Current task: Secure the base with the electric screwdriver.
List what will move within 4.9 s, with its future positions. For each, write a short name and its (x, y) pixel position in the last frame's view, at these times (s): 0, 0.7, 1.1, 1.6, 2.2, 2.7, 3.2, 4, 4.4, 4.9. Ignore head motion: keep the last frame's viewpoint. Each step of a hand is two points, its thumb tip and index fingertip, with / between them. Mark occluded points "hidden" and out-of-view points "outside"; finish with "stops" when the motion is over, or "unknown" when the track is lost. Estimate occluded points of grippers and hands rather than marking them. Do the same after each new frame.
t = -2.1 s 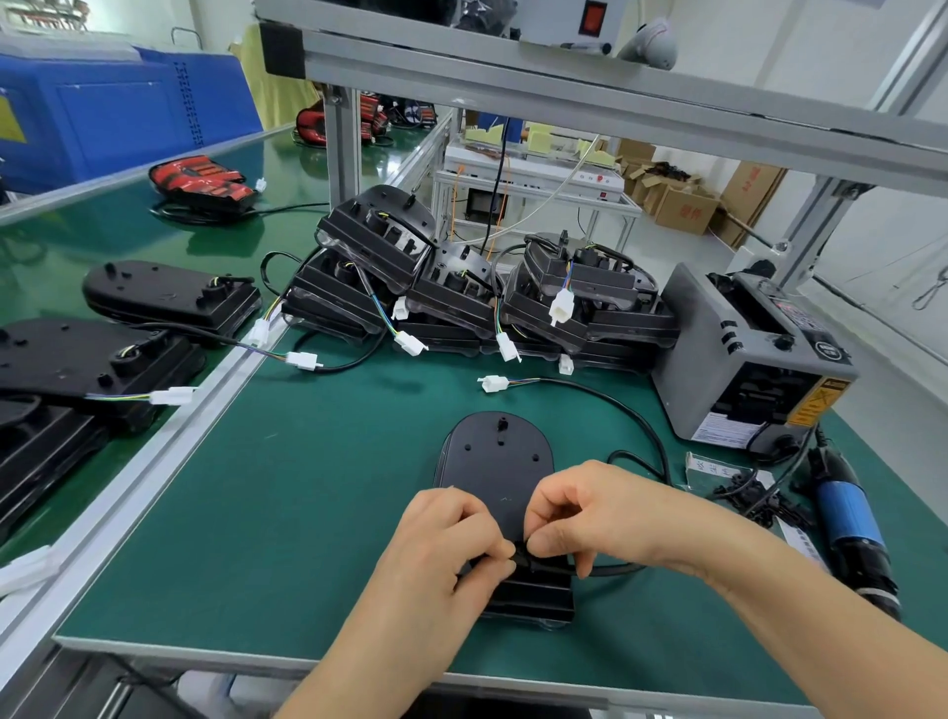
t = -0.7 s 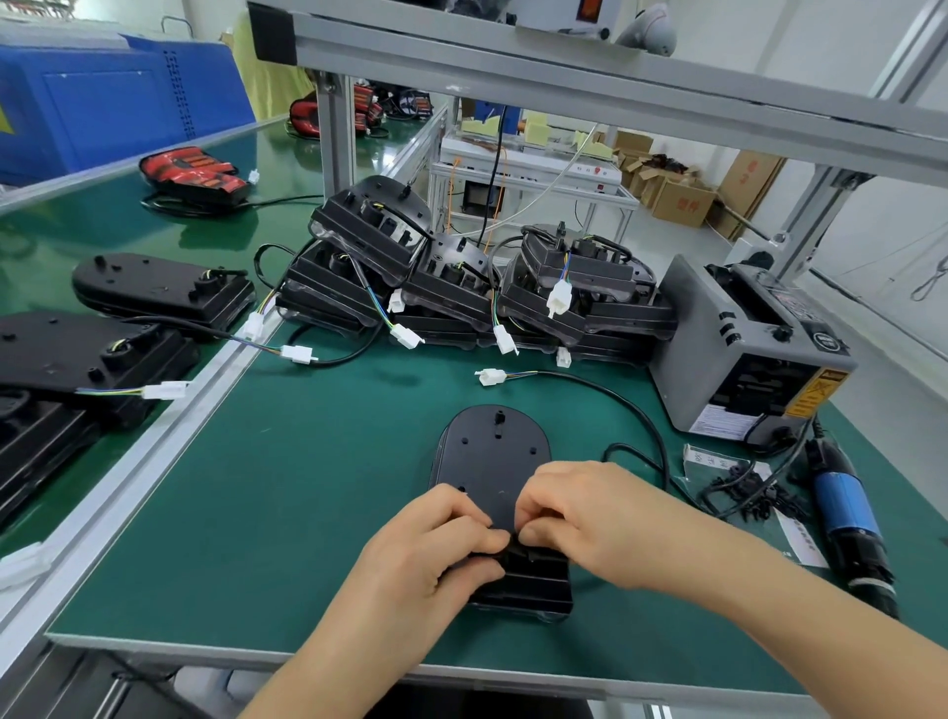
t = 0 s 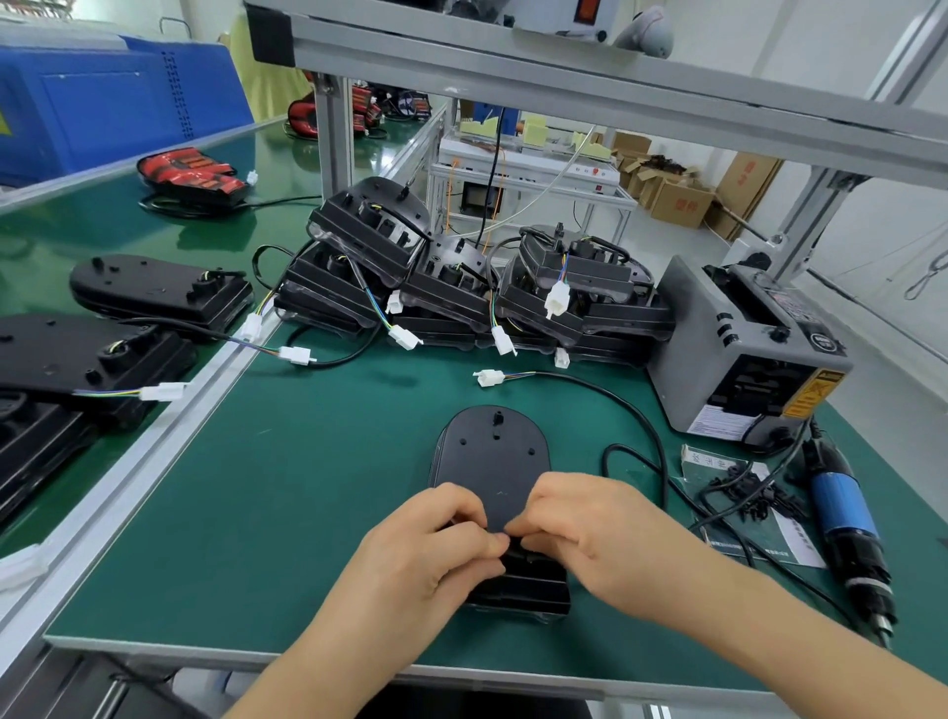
blue and black electric screwdriver: (841, 506) (841, 506) (841, 506) (841, 506) (876, 513) (893, 455) (707, 339) (646, 338) (632, 331) (622, 324)
left hand: (502, 557)/(496, 553) (502, 565)/(523, 544) (504, 562)/(519, 546) (506, 563)/(526, 550) (500, 566)/(524, 550) (498, 572)/(526, 554) (500, 566)/(525, 547) (503, 558)/(521, 543) (505, 562)/(512, 545) (503, 560)/(518, 538)
right hand: (522, 536)/(503, 537) (542, 536)/(491, 519) (548, 532)/(497, 522) (826, 456)/(853, 469) (832, 504)/(864, 532) (888, 394)/(823, 407) (654, 316)/(662, 322) (597, 324)/(605, 323) (581, 322)/(580, 322) (570, 321)/(573, 324)

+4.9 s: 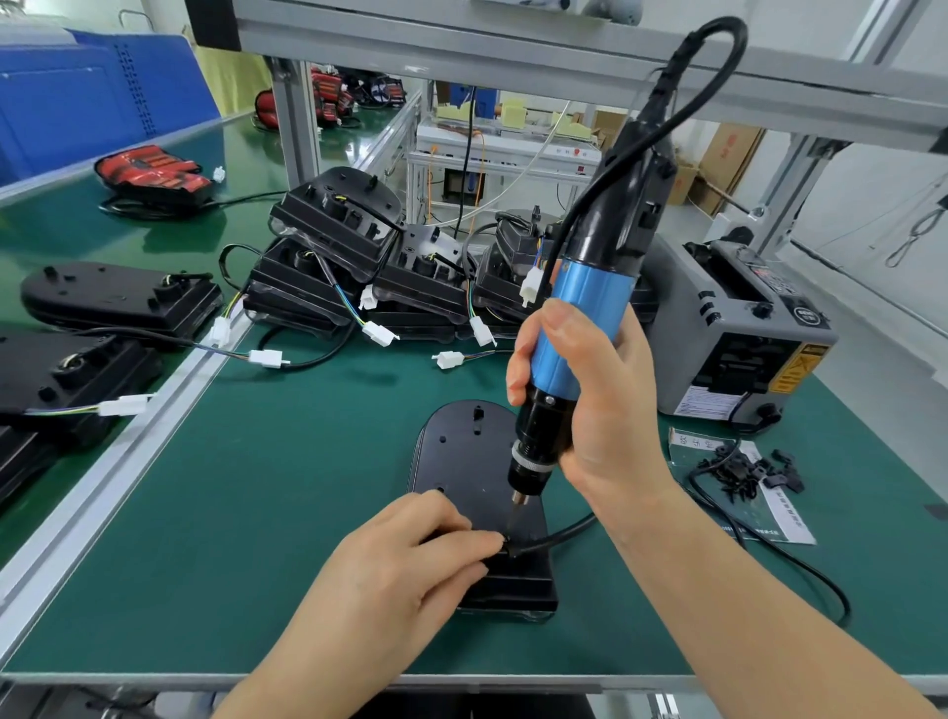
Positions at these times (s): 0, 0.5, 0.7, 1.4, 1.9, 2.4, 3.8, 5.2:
blue and black electric screwdriver: (588, 311) (603, 314) (604, 314) (598, 320) (586, 327) (591, 334) (883, 528) (844, 495)
left hand: (484, 562)/(499, 538) (484, 558)/(501, 534) (487, 562)/(501, 537) (486, 561)/(483, 545) (486, 562)/(482, 548) (484, 562)/(478, 551) (488, 567)/(485, 555) (495, 574)/(493, 562)
right hand: (537, 310)/(543, 312) (555, 307)/(557, 306) (557, 307)/(560, 308) (550, 314)/(555, 316) (533, 323)/(546, 323) (535, 333)/(542, 328) (837, 547)/(889, 524) (816, 464)/(852, 440)

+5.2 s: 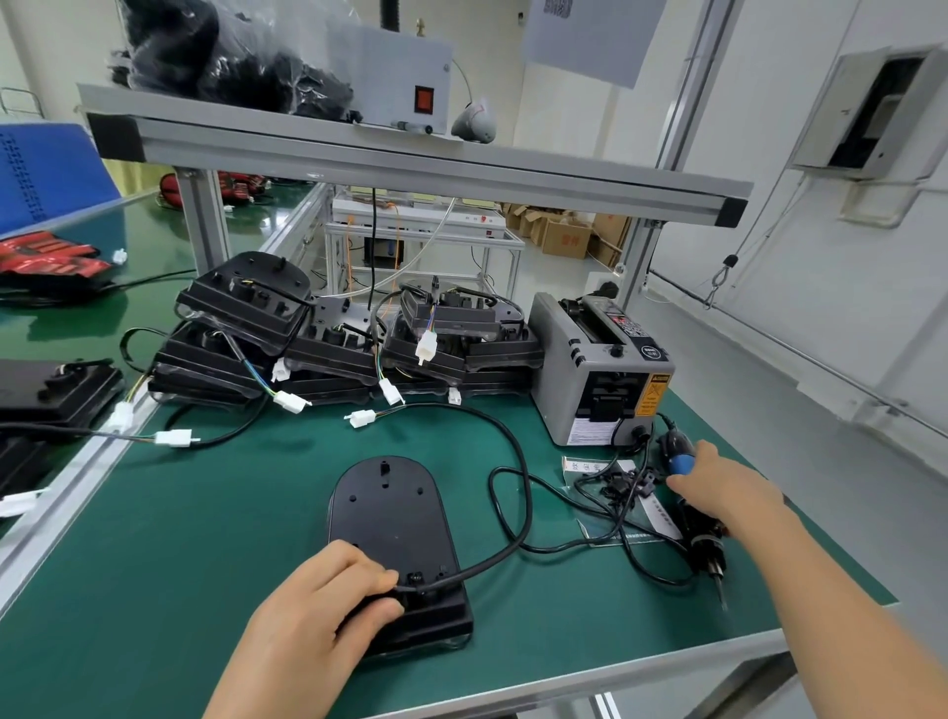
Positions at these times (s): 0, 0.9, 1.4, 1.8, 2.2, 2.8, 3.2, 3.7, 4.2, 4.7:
small piece of black tape: hidden hidden (616, 391) (572, 410) (382, 520) (357, 546) (355, 545) (355, 545) (353, 541) (354, 529)
left hand: (399, 604)/(401, 596) (400, 602)/(402, 596) (398, 603)/(401, 598) (401, 608)/(405, 588) (310, 534)/(328, 526) (330, 537)/(337, 535) (330, 539)/(337, 536) (329, 535)/(336, 536) (348, 539)/(332, 543) (363, 529)/(337, 528)
right hand: (675, 471)/(700, 448) (618, 392)/(629, 400) (617, 391)/(630, 397) (573, 410)/(585, 416) (377, 507)/(384, 515) (349, 533)/(360, 536) (359, 533)/(373, 546) (360, 531)/(371, 548) (350, 532)/(360, 532) (372, 502)/(358, 508)

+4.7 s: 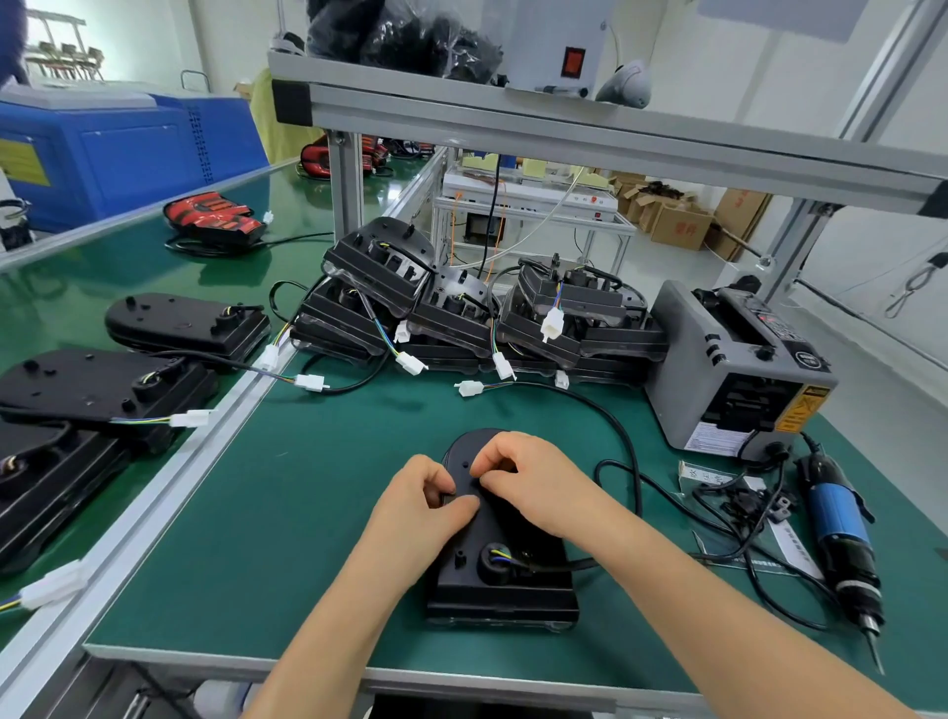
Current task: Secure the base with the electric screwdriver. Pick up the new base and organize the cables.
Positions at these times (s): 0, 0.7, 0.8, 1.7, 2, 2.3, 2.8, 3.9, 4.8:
black plastic base with cable: (498, 526) (497, 527) (497, 528) (497, 523) (504, 522) (525, 538) (522, 558) (154, 361) outside
left hand: (472, 496)/(449, 489) (483, 500)/(453, 483) (485, 500)/(455, 482) (453, 448)/(437, 490) (476, 475)/(466, 504) (469, 438)/(455, 477) (467, 391)/(461, 379) (162, 440)/(59, 434) outside
right hand: (483, 471)/(472, 474) (500, 484)/(475, 485) (500, 488)/(476, 489) (610, 557)/(591, 544) (559, 509)/(555, 517) (552, 523)/(553, 528) (561, 546)/(564, 528) (229, 303)/(244, 282) (361, 463)/(349, 435)

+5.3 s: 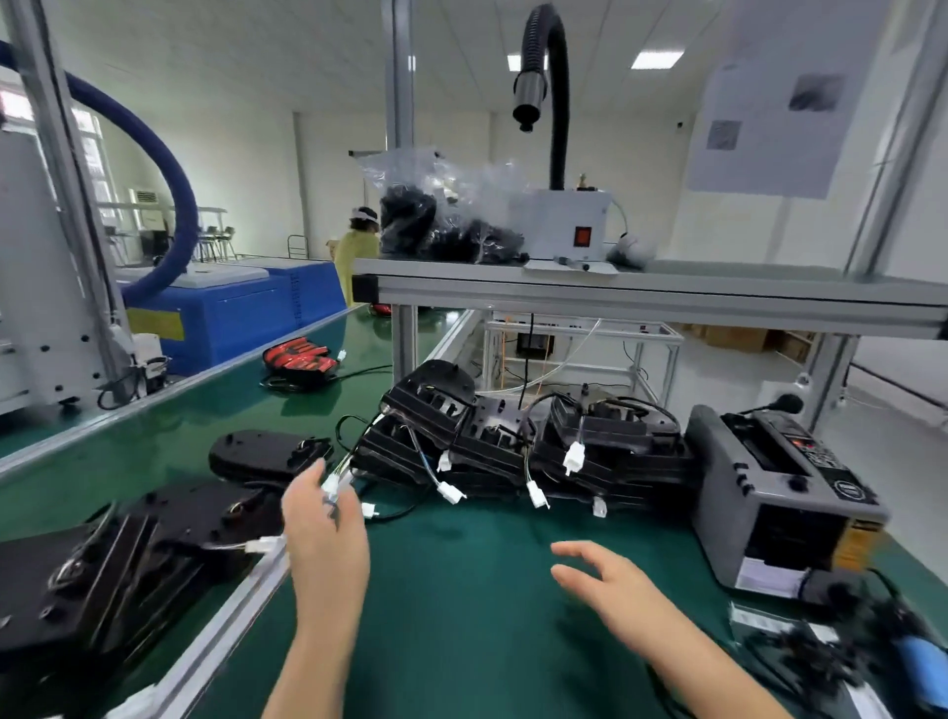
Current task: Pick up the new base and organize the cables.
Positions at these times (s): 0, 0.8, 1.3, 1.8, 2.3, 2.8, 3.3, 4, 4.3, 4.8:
black plastic base with cable: (597, 424) (598, 430) (581, 438) (533, 603) (530, 620) (534, 628) (534, 629) (546, 622) stops
left hand: (344, 491)/(318, 459) (544, 483)/(555, 484) (522, 431)/(540, 462) (518, 561)/(516, 598) (500, 594)/(469, 614) (442, 538)/(439, 560) (499, 550)/(521, 543) (552, 674)/(564, 678) stops
right hand: (551, 567)/(545, 545) (617, 447)/(595, 391) (599, 470)/(588, 413) (559, 718)/(540, 607) outside/(529, 622) (609, 673)/(606, 652) (619, 697)/(618, 693) (646, 696)/(635, 677) (840, 622)/(818, 615) (848, 658)/(860, 671)

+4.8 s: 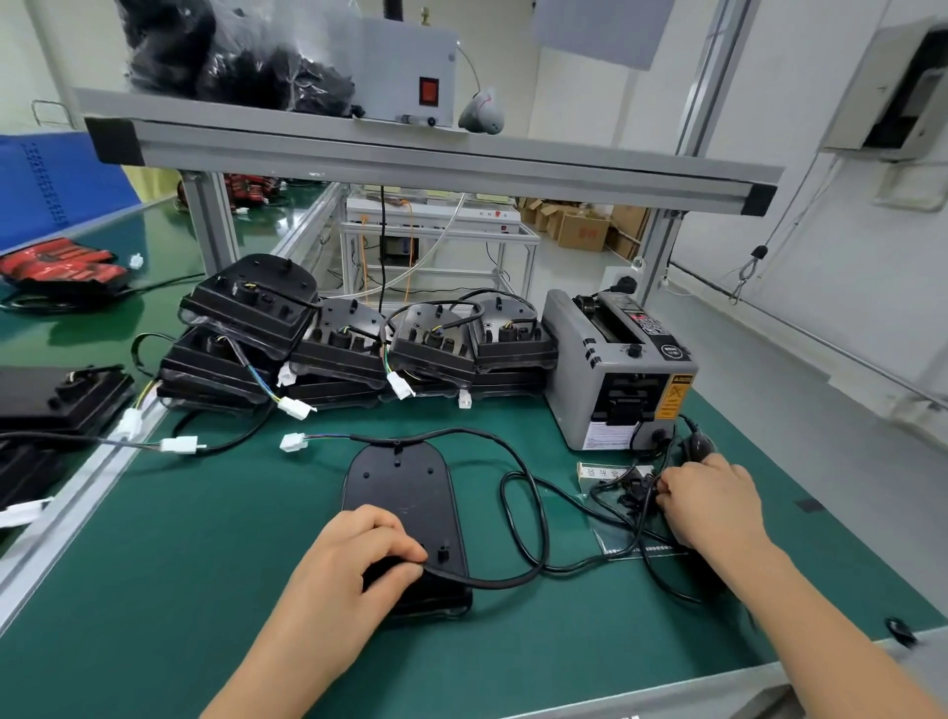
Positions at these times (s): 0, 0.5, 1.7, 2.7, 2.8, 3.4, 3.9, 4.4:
small black cable clamp: hidden hidden (480, 526) (452, 526) (449, 532) (426, 563) (421, 556) (422, 554)
left hand: (416, 571)/(428, 573) (419, 567)/(428, 572) (479, 534)/(479, 514) (449, 531)/(446, 546) (446, 537)/(442, 549) (400, 561)/(409, 542) (404, 560)/(403, 561) (406, 556)/(402, 561)
right hand: (661, 486)/(667, 494) (679, 496)/(677, 510) (487, 526)/(480, 520) (457, 527)/(448, 530) (454, 534)/(442, 542) (429, 575)/(428, 570) (418, 569)/(427, 577) (417, 580)/(427, 581)

